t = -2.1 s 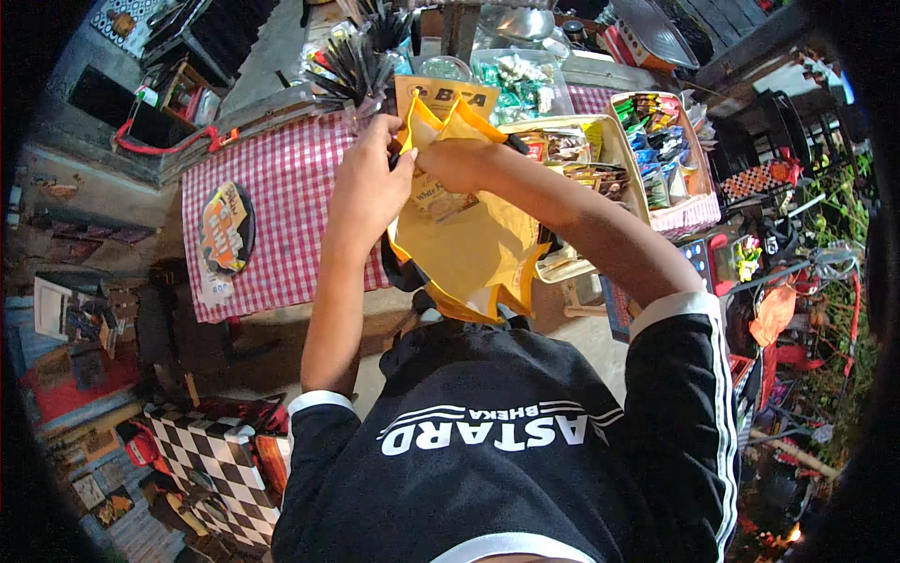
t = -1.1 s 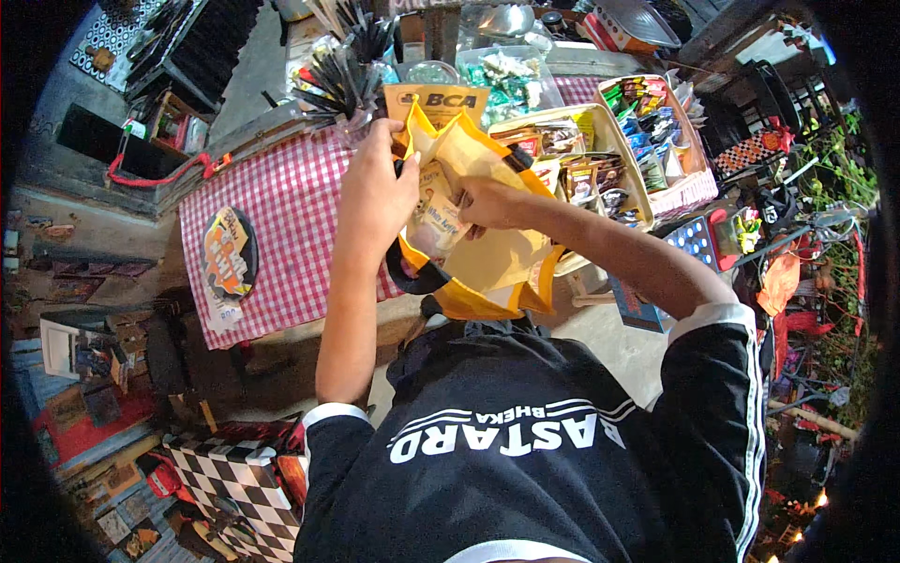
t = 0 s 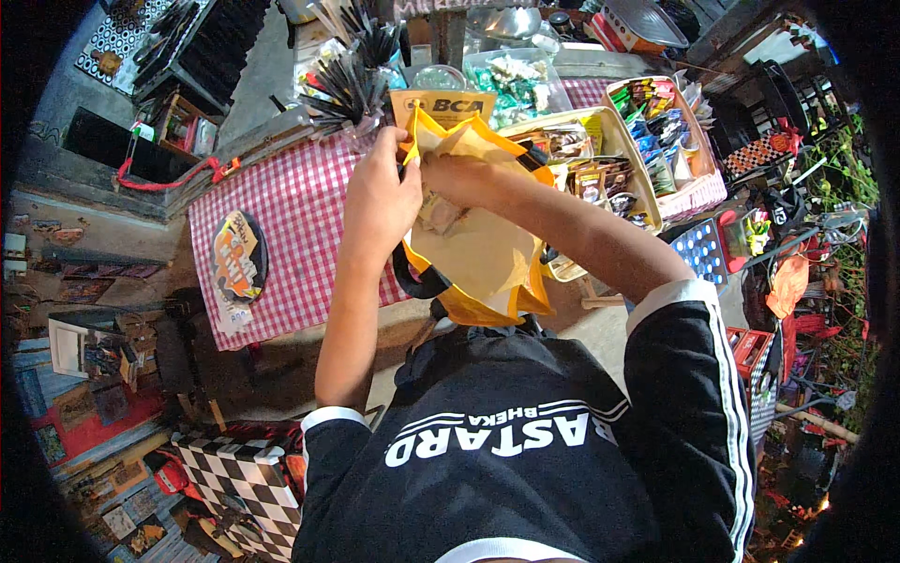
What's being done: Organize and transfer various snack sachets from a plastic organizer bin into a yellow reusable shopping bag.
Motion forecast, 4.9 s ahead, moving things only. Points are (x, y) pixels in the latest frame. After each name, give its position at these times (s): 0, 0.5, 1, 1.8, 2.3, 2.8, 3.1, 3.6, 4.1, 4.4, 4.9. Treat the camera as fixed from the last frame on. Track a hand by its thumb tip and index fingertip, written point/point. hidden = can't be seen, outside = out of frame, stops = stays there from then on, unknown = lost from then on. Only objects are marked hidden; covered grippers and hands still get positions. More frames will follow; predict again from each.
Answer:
yellow reusable shopping bag: (472, 228) (478, 230) (471, 227) (473, 225) (503, 218) (503, 218) (503, 218) (497, 224) (491, 233) (479, 238) (464, 240)
beige White Koffie sachet stack: (440, 211) (442, 190) stops
beige White Koffie sachet stack: hidden hidden hidden (579, 241) (535, 231) (602, 217) (555, 175) (458, 210) (420, 203) (436, 206) hidden
left hand: (413, 159)/(404, 139) (416, 159)/(406, 139) (413, 160)/(403, 144) (428, 166)/(400, 137) (591, 240)/(582, 210) (599, 230)/(591, 189) (555, 214)/(521, 186) (453, 227)/(435, 214) (414, 195)/(406, 193) (426, 203)/(418, 199) (441, 202)/(435, 193)
right hand: (421, 183)/(414, 169) (441, 222)/(436, 207) (411, 187)/(398, 169) (569, 183)/(565, 169) (556, 233)/(543, 219) (615, 209)/(613, 197) (593, 161)/(583, 143) (527, 199)/(500, 168) (523, 219)/(495, 188) (522, 221)/(494, 189) (517, 219)/(487, 183)

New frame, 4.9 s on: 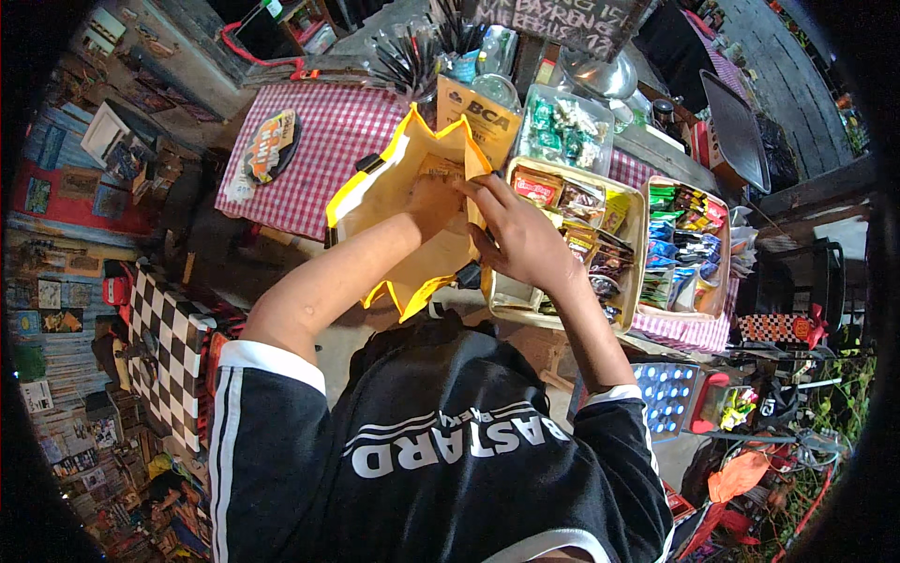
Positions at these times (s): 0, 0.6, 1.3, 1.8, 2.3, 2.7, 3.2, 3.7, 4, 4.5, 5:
beige White Koffie sachet: hidden hidden (512, 302) (570, 283) (406, 204) (438, 197) (440, 189) (443, 183) (444, 185) (446, 177) (428, 179)
left hand: (454, 199)/(454, 189) (440, 200)/(441, 197) (513, 274)/(520, 256) (524, 273)/(535, 228) (399, 200)/(400, 178) (437, 189)/(437, 175) (425, 195)/(425, 184) (436, 190)/(436, 174) (445, 209)/(442, 178) (441, 201)/(433, 196) (440, 219)/(432, 198)
right hand: (477, 231)/(465, 185) (500, 232)/(488, 190) (511, 308)/(508, 291) (569, 266)/(570, 258) (477, 204)/(470, 161) (475, 212)/(464, 172) (463, 223)/(451, 183) (466, 223)/(454, 179) (476, 227)/(466, 179) (480, 230)/(470, 180) (476, 234)/(457, 186)

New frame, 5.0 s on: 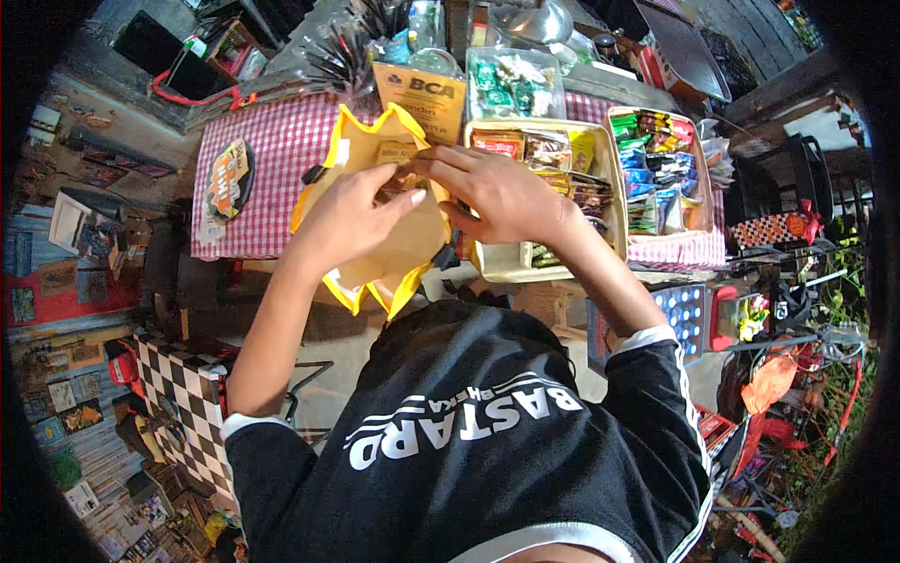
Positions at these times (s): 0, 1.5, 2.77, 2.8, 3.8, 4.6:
yellow reusable shopping bag: (377, 208) (358, 213) (352, 215) stops
yellow tea sachet bunch: (500, 195) (500, 195) (503, 200) (502, 200) (458, 175) (382, 243)
left hand: (410, 200)/(398, 183) (324, 183)/(301, 147) (490, 218)/(489, 206) (491, 219)/(488, 209) (457, 179)/(443, 156) (368, 238)/(376, 227)
right hand: (449, 206)/(417, 163) (470, 177)/(469, 141) (522, 219)/(518, 191) (522, 222)/(519, 194) (479, 204)/(465, 160) (419, 204)/(411, 166)

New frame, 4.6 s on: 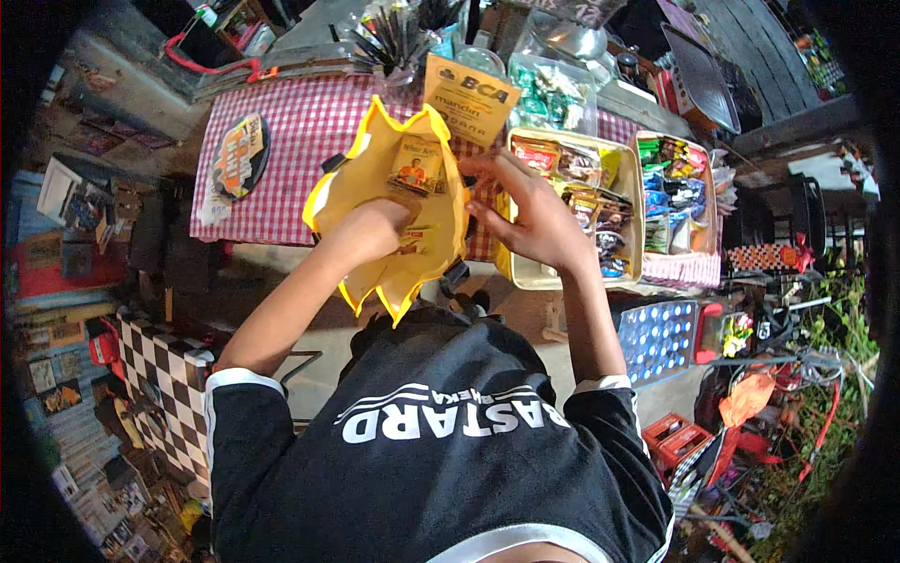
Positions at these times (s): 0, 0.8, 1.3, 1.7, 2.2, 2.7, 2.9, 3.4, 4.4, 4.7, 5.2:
yellow reusable shopping bag: (391, 211) (391, 211) (390, 211) (381, 199) (404, 178) (417, 151) stops
yellow tea sachet bunch: (408, 239) (402, 163) (402, 163) (402, 163) (402, 163) (402, 163) (402, 163) (402, 163) (402, 163) (402, 163) hidden
yellow tea sachet bunch: hidden hidden hidden hidden (535, 188) (535, 188) (535, 188) (535, 197) (545, 207) (574, 207) (544, 179)
left hand: (396, 233)/(404, 222) (456, 209)/(453, 182) (322, 201)/(303, 182) (326, 151)/(320, 145) (415, 98)/(430, 90) (410, 114)/(427, 66) (442, 157)/(461, 112) (522, 211)/(526, 185) (532, 212)/(531, 197) (570, 201)/(560, 188) (529, 174)/(512, 157)
right hand: (474, 207)/(470, 168) (516, 221)/(520, 183) (479, 199)/(458, 151) (465, 207)/(457, 183) (436, 250)/(430, 210) (505, 235)/(497, 191) (551, 210)/(553, 183) (551, 212)/(553, 183) (561, 217)/(562, 199) (591, 209)/(589, 179) (565, 219)/(562, 182)

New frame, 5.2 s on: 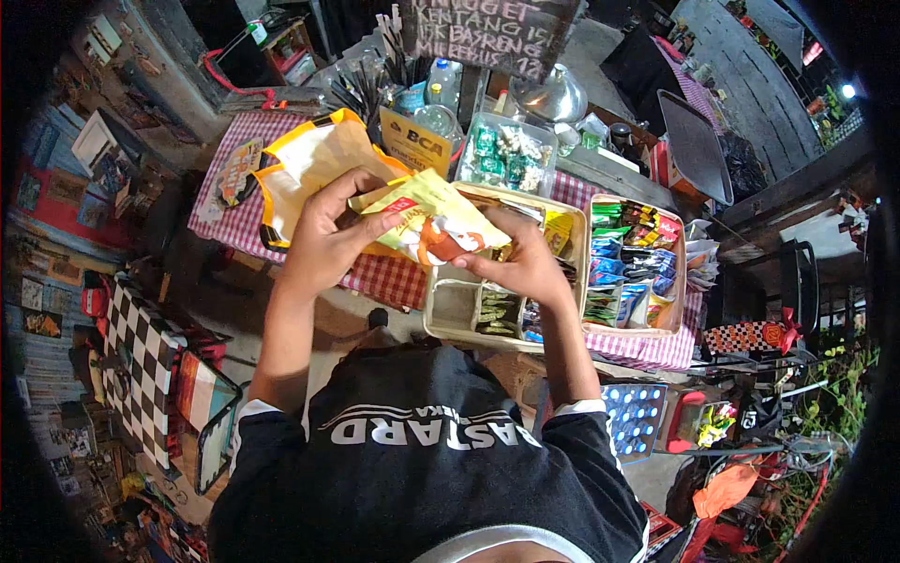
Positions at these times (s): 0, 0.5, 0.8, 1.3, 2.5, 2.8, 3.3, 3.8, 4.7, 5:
yellow tea sachet bunch: (429, 221) (318, 175) (362, 216) (344, 201) stops
yellow tea sachet bunch: hidden hidden hidden hidden (471, 245) (471, 245) (470, 249) (469, 255) (459, 258) (392, 227)
left hand: (397, 211)/(388, 196) (306, 160)/(301, 148) (329, 223)/(341, 213) (326, 206)/(341, 189) (453, 249)/(459, 226) (453, 246)/(459, 217) (447, 259)/(454, 235) (446, 264)/(452, 251) (432, 242)/(424, 238) (357, 227)/(350, 211)
right hand: (454, 263)/(464, 230) (374, 192)/(373, 152) (369, 209)/(372, 176) (390, 208)/(389, 172) (491, 255)/(497, 222) (492, 256)/(501, 223) (477, 265)/(481, 240) (478, 278)/(480, 249) (474, 291)/(493, 266) (427, 252)/(450, 222)

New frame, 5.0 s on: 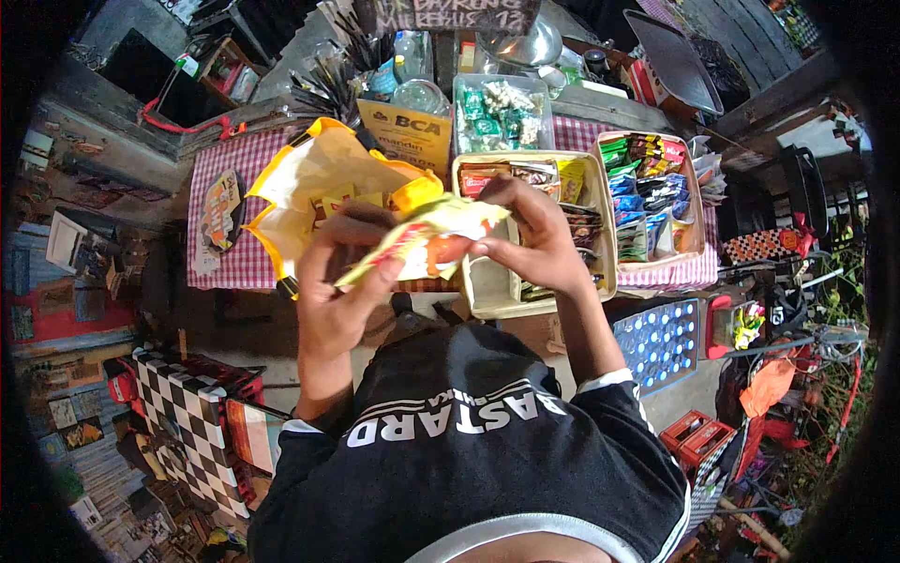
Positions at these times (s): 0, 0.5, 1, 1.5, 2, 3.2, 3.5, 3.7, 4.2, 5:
yellow reusable shopping bag: (335, 197) (350, 201) (357, 206) (359, 208) (355, 206) (337, 211) stops
yellow tea sachet bunch: (426, 239) (320, 228) (348, 253) (355, 230) (341, 225) stops
olive green sachet bunch: (533, 289) (533, 289) (533, 289) (533, 289) (533, 289) (533, 289) (530, 267) (532, 269) (530, 273) (502, 269)
left hand: (394, 257)/(379, 239) (310, 230)/(300, 224) (318, 246)/(341, 233) (334, 208)/(348, 206) (330, 223)/(339, 192) (519, 286)/(519, 276) (532, 290)/(534, 280) (531, 282)/(533, 272) (528, 278)/(529, 277) (478, 278)/(476, 254)
right hand: (465, 251)/(479, 212) (381, 233)/(372, 194) (382, 231)/(367, 191) (371, 235)/(367, 194) (393, 226)/(385, 187) (579, 280)/(581, 261) (569, 282)/(569, 269) (568, 283)/(568, 270) (570, 281)/(568, 270) (504, 289)/(502, 250)

